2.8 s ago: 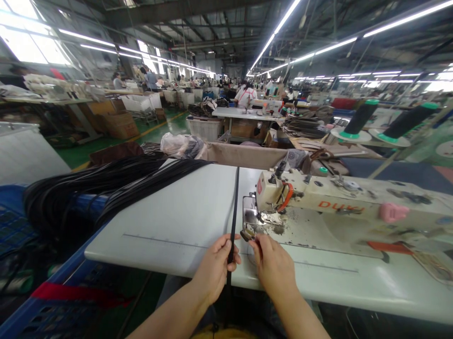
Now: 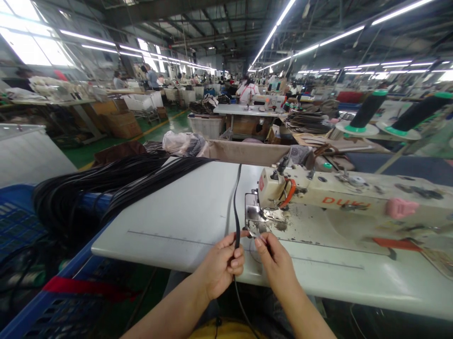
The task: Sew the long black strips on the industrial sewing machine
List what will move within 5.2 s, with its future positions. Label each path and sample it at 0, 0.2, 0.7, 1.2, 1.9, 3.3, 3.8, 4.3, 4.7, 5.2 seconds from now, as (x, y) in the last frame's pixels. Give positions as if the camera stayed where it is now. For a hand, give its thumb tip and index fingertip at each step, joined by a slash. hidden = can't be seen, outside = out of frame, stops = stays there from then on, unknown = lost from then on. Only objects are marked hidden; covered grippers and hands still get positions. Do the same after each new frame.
long black strip: (238, 234) (237, 237) (261, 233) (263, 232) (263, 230) (262, 230) (262, 224) (264, 225) (262, 221) (263, 218)
small metal thread snips: (256, 235) (267, 244) hidden hidden hidden hidden hidden hidden hidden hidden
left hand: (244, 246)/(246, 235) (240, 235)/(240, 238) (261, 250)/(264, 245) (230, 219)/(221, 203) (259, 240)/(254, 214) (253, 233)/(257, 217) unknown
right hand: (255, 240)/(258, 250) (261, 246)/(261, 257) (273, 259)/(256, 242) (279, 254)/(262, 238) (274, 248)/(261, 235) (265, 253)/(260, 234) (262, 251)/(260, 238) (262, 249)/(260, 240) (267, 252)/(261, 236) (276, 252)/(264, 236)

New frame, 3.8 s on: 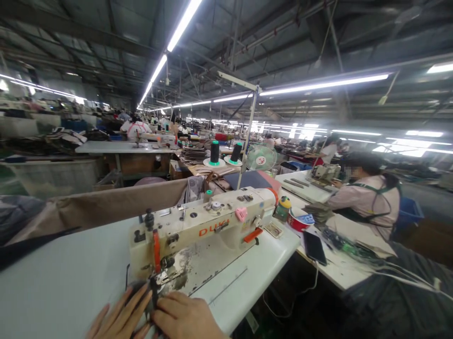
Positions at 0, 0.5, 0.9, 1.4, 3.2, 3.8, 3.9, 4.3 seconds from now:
long black strip: (154, 294) (155, 294) (154, 289) (153, 285) (114, 249) (119, 275) (119, 273) (114, 283)
small metal thread snips: hidden hidden hidden hidden hidden (155, 304) (151, 299) (137, 292)
right hand: (157, 338)/(153, 320) (156, 336)/(152, 322) (164, 333)/(151, 317) (175, 323)/(156, 313) unknown

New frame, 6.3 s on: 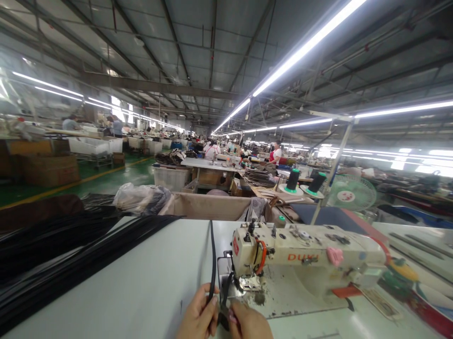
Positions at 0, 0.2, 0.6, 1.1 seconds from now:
small metal thread snips: hidden (229, 293) (221, 296) (222, 286)

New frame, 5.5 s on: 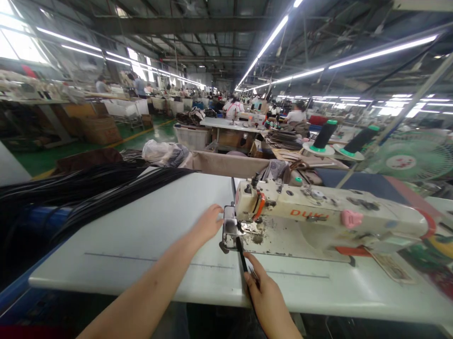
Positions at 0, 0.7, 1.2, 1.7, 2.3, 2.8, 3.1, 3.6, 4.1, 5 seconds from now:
long black strip: (234, 190) (238, 185) (237, 188) (235, 190) (209, 195) (195, 203) (195, 202) (190, 206) (190, 212) outside
long black strip: (241, 252) (241, 242) (240, 239) (241, 238) (240, 230) (230, 214) (230, 208) (235, 212) (239, 224) (238, 217)
small metal thread snips: (253, 274) (249, 260) (248, 258) (252, 258) (231, 245) (217, 232) (217, 236) (219, 234) (239, 267) hidden
left hand: (222, 219)/(225, 212) (237, 215)/(242, 204) (236, 213)/(242, 207) (236, 209)/(237, 207) (218, 210)/(215, 213) (203, 227)/(201, 227) (201, 231)/(200, 231) (196, 236)/(195, 236) (187, 243)/(187, 244) (7, 231)/(8, 237)
right hand: (248, 271)/(244, 254) (245, 257)/(242, 246) (246, 256)/(242, 246) (248, 256)/(246, 243) (233, 235)/(226, 246) (219, 224)/(216, 239) (219, 232)/(219, 247) (218, 232)/(221, 246) (247, 266)/(243, 245) (244, 257)/(242, 242)

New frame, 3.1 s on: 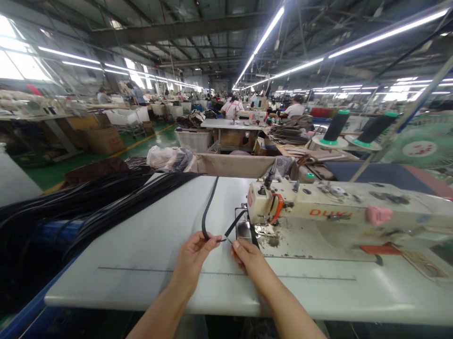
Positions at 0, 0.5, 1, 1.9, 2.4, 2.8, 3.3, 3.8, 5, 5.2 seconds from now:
long black strip: (206, 209) (201, 214) (202, 220) (10, 269) hidden hidden hidden hidden hidden hidden
long black strip: (243, 213) (248, 216) (252, 228) (250, 220) (251, 222) (251, 224) (252, 227) (254, 239) (249, 213) (247, 208)
small metal thread snips: (232, 244) (234, 241) (257, 274) hidden hidden hidden hidden (269, 276) (283, 263) (283, 265)
left hand: (215, 239)/(214, 239) (211, 246)/(209, 245) (202, 253)/(201, 253) (21, 252)/(22, 258) (48, 285)/(32, 293) (36, 274)/(32, 271) (192, 238)/(198, 230) (252, 258)/(258, 247) (252, 253)/(255, 242) (252, 250)/(254, 238)
right hand: (234, 239)/(235, 255) (233, 240)/(237, 254) (266, 274)/(259, 250) (262, 264)/(257, 247) unknown

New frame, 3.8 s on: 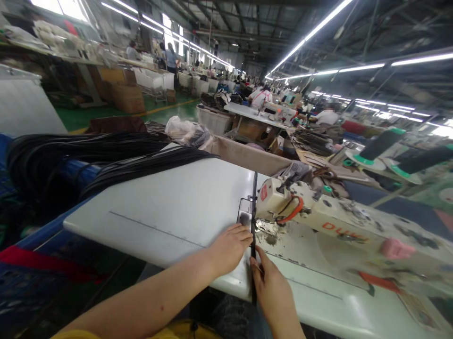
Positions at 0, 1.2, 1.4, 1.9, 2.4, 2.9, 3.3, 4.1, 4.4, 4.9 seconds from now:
long black strip: (253, 231) (255, 206) (254, 201) (254, 200) (256, 185) (244, 187) (237, 188) (237, 198) (225, 211) (207, 225)
small metal thread snips: (258, 266) (275, 260) (274, 262) (273, 262) (274, 261) (273, 263) (272, 265) (272, 266) (284, 269) (355, 217)
left hand: (247, 246)/(255, 238) (248, 242)/(253, 233) (249, 239)/(253, 230) (248, 235)/(253, 227) (251, 214)/(257, 213) (248, 218)/(249, 217) (245, 221)/(248, 221) (253, 241)/(251, 235) (246, 248)/(251, 238) (252, 270)/(259, 252)
right hand: (256, 259)/(256, 246) (278, 265)/(274, 251) (277, 265)/(274, 251) (277, 265)/(274, 251) (278, 267)/(275, 253) (277, 268)/(274, 254) (277, 267)/(274, 253) (278, 270)/(274, 255) (284, 265)/(278, 256) (350, 212)/(354, 200)

